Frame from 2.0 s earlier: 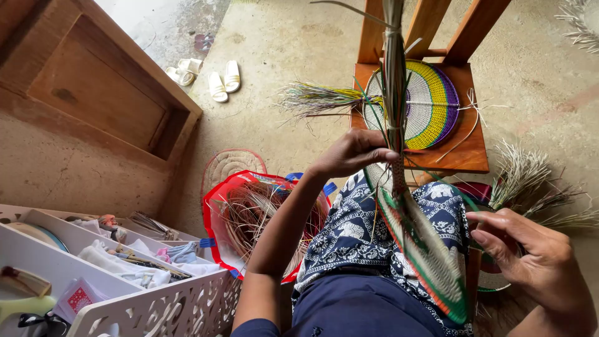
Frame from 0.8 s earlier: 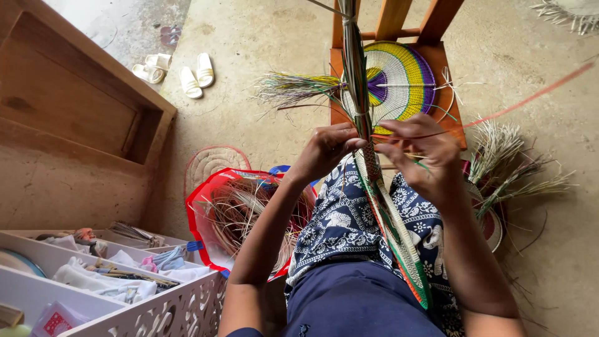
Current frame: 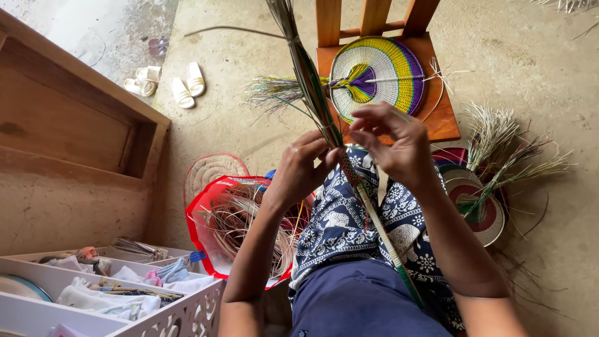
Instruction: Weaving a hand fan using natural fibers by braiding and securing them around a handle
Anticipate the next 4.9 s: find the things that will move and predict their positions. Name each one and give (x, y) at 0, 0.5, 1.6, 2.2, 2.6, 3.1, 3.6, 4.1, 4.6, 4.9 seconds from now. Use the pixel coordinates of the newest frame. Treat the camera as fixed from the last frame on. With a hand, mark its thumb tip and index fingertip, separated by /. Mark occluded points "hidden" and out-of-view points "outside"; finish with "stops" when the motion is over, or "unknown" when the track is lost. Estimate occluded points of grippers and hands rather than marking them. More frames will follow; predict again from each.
green-rimmed woven fan with fiber handle: (352, 176) (350, 178) (381, 190) (399, 189) (394, 189) (393, 192) (386, 187) (393, 189) (393, 186) (383, 188)
left hand: (343, 151)/(332, 158) (332, 143)/(324, 153) (362, 149)/(359, 146) (391, 149)/(400, 133) (379, 141)/(385, 143) (394, 161)/(371, 157) (380, 139)/(357, 153) (393, 147)/(364, 156) (389, 152)/(389, 152) (377, 141)/(370, 151)
right hand: (350, 135)/(350, 117) (346, 170)/(345, 175) (367, 172)/(384, 180) (392, 131)/(398, 122) (385, 153)/(387, 152) (386, 154)/(391, 158) (384, 174)/(389, 184) (398, 144)/(396, 155) (399, 141)/(408, 123) (369, 185)/(371, 189)

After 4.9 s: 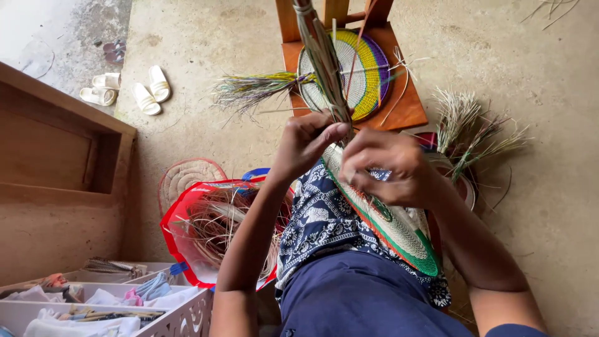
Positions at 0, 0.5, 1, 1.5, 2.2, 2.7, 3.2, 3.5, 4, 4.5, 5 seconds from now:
green-rimmed woven fan with fiber handle: (356, 178) (344, 173) (337, 169) (332, 164) (364, 180) (369, 181) (370, 182) (369, 180) (360, 179) (364, 181) (368, 181)
left hand: (346, 132)/(340, 142) (336, 143)/(330, 140) (325, 132)/(310, 141) (319, 123)/(310, 140) (352, 135)/(353, 139) (359, 141)/(354, 151) (355, 140)/(348, 149) (354, 138)/(348, 148) (344, 140)/(335, 146) (359, 143)/(337, 158) (357, 146)/(339, 151)
right hand: (341, 176)/(344, 180) (333, 137)/(338, 139) (340, 156)/(339, 156) (368, 120)/(344, 126) (343, 160)/(352, 136) (354, 106)/(357, 110) (354, 117)/(361, 121) (365, 129)/(368, 125) (357, 165)/(362, 156) (340, 125)/(344, 123) (338, 135)/(335, 114)

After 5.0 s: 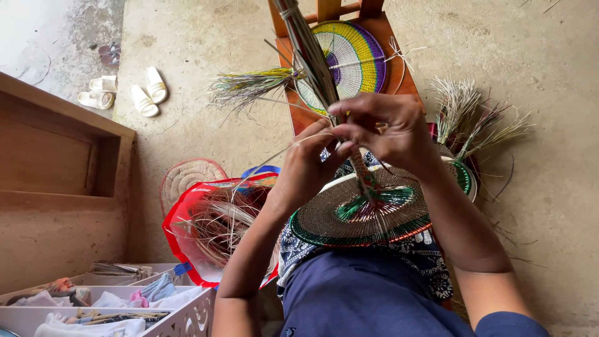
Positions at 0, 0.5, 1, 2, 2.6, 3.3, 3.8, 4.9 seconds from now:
green-rimmed woven fan with fiber handle: (366, 180) (339, 182) (380, 175) (363, 163) (356, 168) (355, 169) stops
left hand: (353, 145)/(336, 150) (322, 128)/(319, 141) (350, 140)/(338, 151) (345, 139)/(344, 134) (332, 147)/(330, 151) (332, 146)/(331, 153) (327, 140)/(321, 144) (329, 127)/(311, 141)
right hand: (334, 135)/(331, 113) (336, 186)/(341, 187) (368, 130)/(367, 143) (366, 99)/(362, 99) (352, 116)/(338, 102) (330, 123)/(331, 120) (327, 139)/(332, 143) (331, 152)/(331, 133)

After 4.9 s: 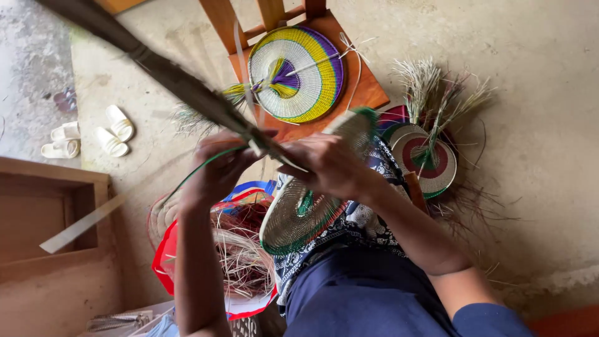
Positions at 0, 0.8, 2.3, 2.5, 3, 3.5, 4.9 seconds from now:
green-rimmed woven fan with fiber handle: (307, 185) (342, 179) (372, 201) (373, 200) (356, 192) (344, 187) (321, 192)
left hand: (270, 147)/(256, 163) (342, 136)/(332, 122) (382, 182)/(393, 177) (381, 185)/(392, 182) (365, 171)/(372, 163) (322, 169)/(318, 150) (322, 141)/(324, 109)
right hand: (284, 168)/(280, 149) (345, 115)/(346, 101) (384, 113)/(363, 125) (363, 120)/(370, 132) (367, 157)/(370, 69) (332, 142)/(349, 143) (357, 150)/(359, 154)

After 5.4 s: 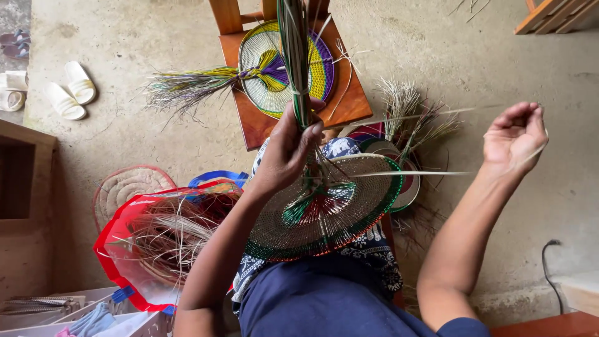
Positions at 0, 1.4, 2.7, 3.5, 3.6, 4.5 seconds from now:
green-rimmed woven fan with fiber handle: (314, 182) (349, 202) (316, 166) (358, 181) (356, 180) (362, 178)
left hand: (319, 127)/(322, 107) (362, 176)/(385, 184) (316, 122)/(323, 109) (375, 149)/(375, 151) (375, 151)/(375, 152) (367, 146)/(365, 138)
right hand: (542, 106)/(537, 104) (344, 121)/(343, 127) (512, 146)/(508, 151) (385, 144)/(376, 141) (389, 147)/(380, 147) (381, 133)/(387, 115)

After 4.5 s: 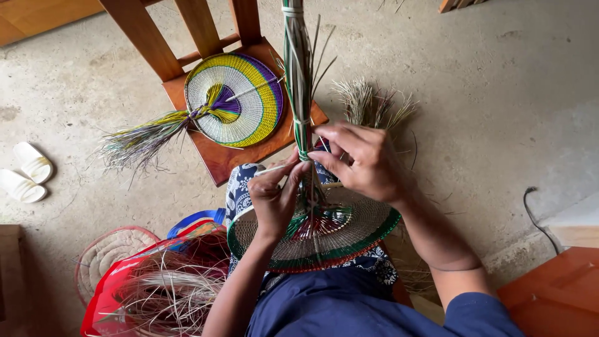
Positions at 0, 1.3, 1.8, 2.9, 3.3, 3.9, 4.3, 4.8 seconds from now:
green-rimmed woven fan with fiber handle: (311, 198) (302, 195) (308, 204) (314, 216) (310, 213) (305, 211) (308, 201) (310, 195)
left hand: (309, 165)/(306, 158) (288, 152)/(296, 151) (309, 166)/(310, 162) (314, 167)/(315, 188) (301, 160)/(305, 173) (292, 152)/(294, 158) (279, 140)/(284, 146) (278, 156)/(280, 157)
right hand: (313, 154)/(315, 135) (478, 92)/(443, 81) (317, 150)/(311, 146) (304, 159)/(309, 163) (312, 141)/(319, 159) (306, 185)/(300, 179) (309, 183)/(306, 180) (285, 167)/(286, 166)

